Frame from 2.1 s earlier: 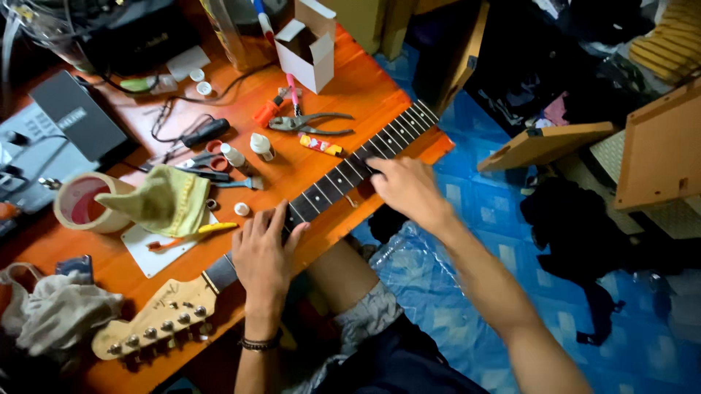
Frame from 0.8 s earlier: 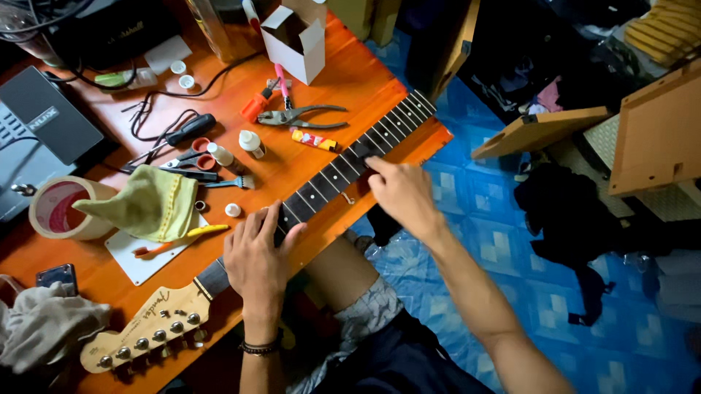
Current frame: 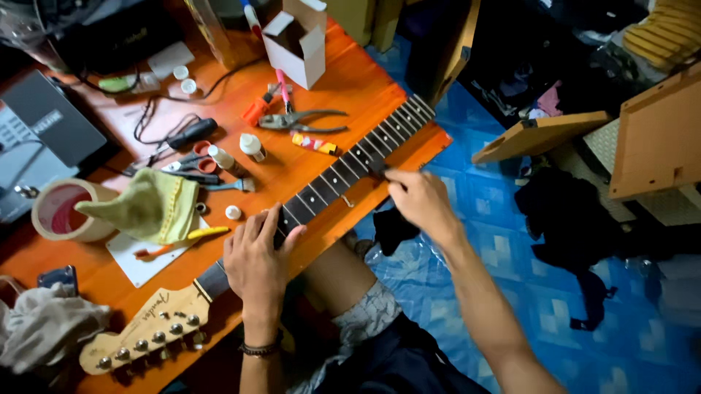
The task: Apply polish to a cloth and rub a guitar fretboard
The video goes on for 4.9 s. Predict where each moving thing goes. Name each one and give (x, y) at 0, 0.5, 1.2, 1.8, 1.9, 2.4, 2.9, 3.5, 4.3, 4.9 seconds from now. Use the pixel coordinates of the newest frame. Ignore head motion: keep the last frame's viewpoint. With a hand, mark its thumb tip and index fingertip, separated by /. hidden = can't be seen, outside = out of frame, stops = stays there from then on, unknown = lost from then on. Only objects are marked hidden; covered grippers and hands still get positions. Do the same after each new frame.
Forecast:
small dark polishing pad: (377, 166) (380, 168) (376, 153) (377, 157) (378, 156) (378, 156) (383, 165) (387, 152) (381, 144) (374, 142)
right hand: (394, 195)/(381, 184) (399, 188)/(387, 177) (394, 174)/(380, 165) (389, 173)/(374, 160) (399, 181)/(384, 169) (397, 179)/(384, 172) (399, 190)/(388, 178) (407, 177)/(396, 168) (399, 164)/(386, 159) (397, 170)/(383, 163)

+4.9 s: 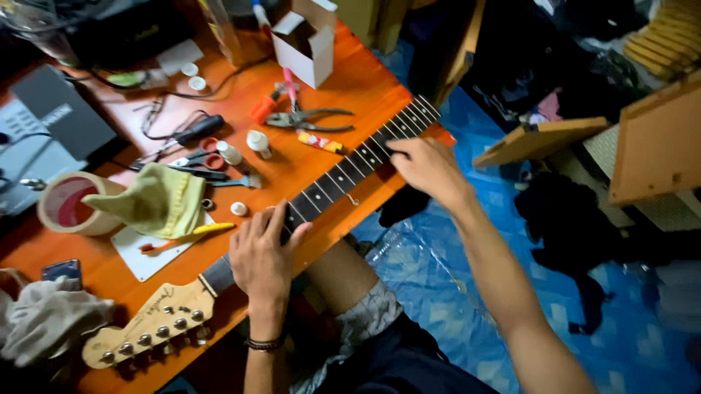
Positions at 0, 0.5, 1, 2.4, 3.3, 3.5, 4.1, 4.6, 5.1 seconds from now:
small dark polishing pad: (381, 140) (396, 156) (392, 155) (385, 131) (400, 147) (396, 142) (396, 142) (404, 135) (408, 141)
right hand: (403, 168)/(388, 161) (411, 178)/(399, 173) (411, 178)/(396, 167) (410, 160)/(397, 154) (412, 171)/(398, 158) (413, 169)/(398, 158) (413, 169)/(400, 157) (419, 160)/(406, 149) (418, 159)/(404, 149)

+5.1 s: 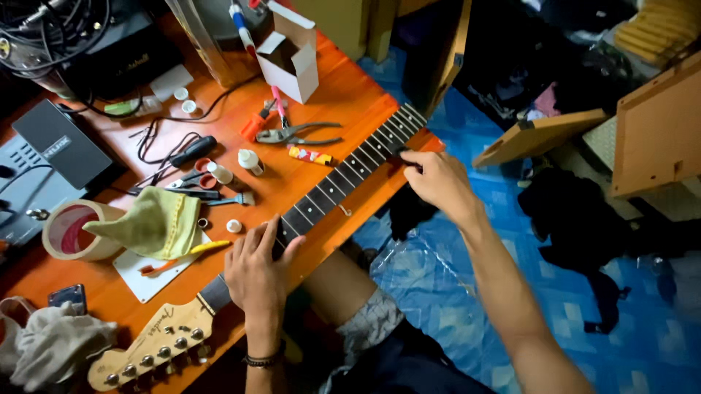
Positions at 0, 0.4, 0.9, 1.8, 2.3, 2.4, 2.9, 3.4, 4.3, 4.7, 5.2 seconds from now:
small dark polishing pad: (395, 149) (384, 136) (396, 151) (405, 149) (405, 146) (395, 137) (396, 137) (390, 134) (399, 135) (411, 140) (414, 143)
right hand: (407, 166)/(393, 157) (395, 158)/(382, 149) (410, 174)/(397, 163) (421, 166)/(409, 154) (419, 162)/(408, 155) (410, 161)/(400, 155) (413, 155)/(400, 151) (404, 149)/(390, 144) (419, 144)/(400, 136) (429, 153)/(414, 149) (432, 155)/(418, 146)

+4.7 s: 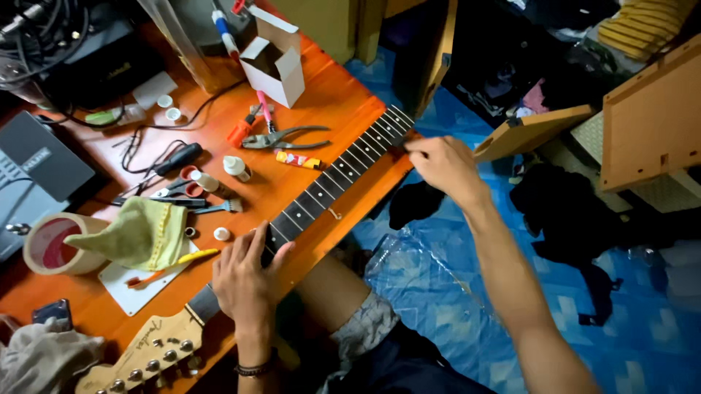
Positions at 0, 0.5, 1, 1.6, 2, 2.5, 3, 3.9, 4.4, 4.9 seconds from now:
small dark polishing pad: (399, 142) (402, 145) (395, 133) (386, 123) (393, 129) (419, 138) (402, 137) (384, 132) stops
left hand: (291, 243)/(264, 225) (290, 245)/(263, 224) (289, 244)/(262, 226) (290, 244)/(263, 224) (291, 244)/(264, 225) (291, 243)/(263, 223) (290, 242)/(262, 225) (271, 258)/(246, 235) stops
right hand: (417, 155)/(402, 150) (420, 157)/(406, 148) (416, 147)/(400, 143) (404, 138)/(388, 128) (411, 140)/(395, 133) (434, 154)/(426, 150) (418, 152)/(404, 141) (402, 146)/(395, 157) (404, 141)/(390, 147) (402, 140)/(384, 142)

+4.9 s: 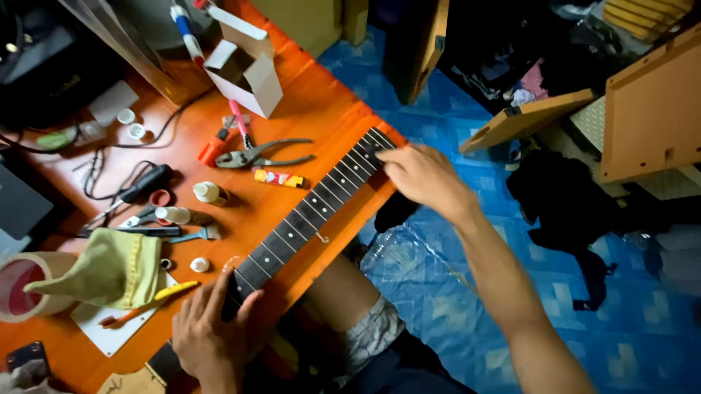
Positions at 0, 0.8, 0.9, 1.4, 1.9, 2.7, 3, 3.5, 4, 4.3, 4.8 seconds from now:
small dark polishing pad: (372, 151) (363, 177) (360, 189) (344, 212) (326, 227) (308, 249) (305, 250) (299, 259) (296, 262) (311, 247) (374, 183)
right hand: (392, 161)/(373, 160) (382, 193)/(368, 179) (382, 205)/(367, 191) (366, 230)/(352, 219) (349, 243)/(332, 233) (328, 271)/(310, 264) (326, 273)/(310, 263) (317, 288)/(301, 276) (317, 286)/(305, 275) (329, 278)/(315, 262) (385, 205)/(380, 183)

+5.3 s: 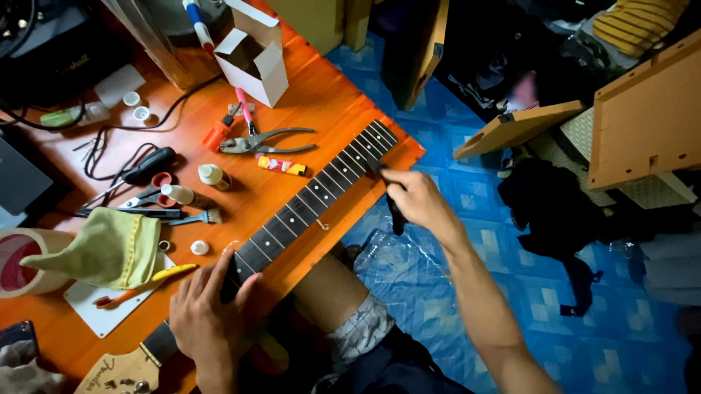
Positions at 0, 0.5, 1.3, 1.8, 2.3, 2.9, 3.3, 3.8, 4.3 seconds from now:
small dark polishing pad: (375, 166) (373, 165) (363, 167) (356, 160) (391, 146) (385, 127) stops
right hand: (393, 183)/(383, 166) (388, 186)/(376, 167) (376, 185)/(365, 165) (375, 182)/(363, 163) (403, 169)/(393, 151) (406, 142)/(385, 134) (409, 139)/(391, 133) (406, 142)/(391, 136) (407, 144)/(397, 151)

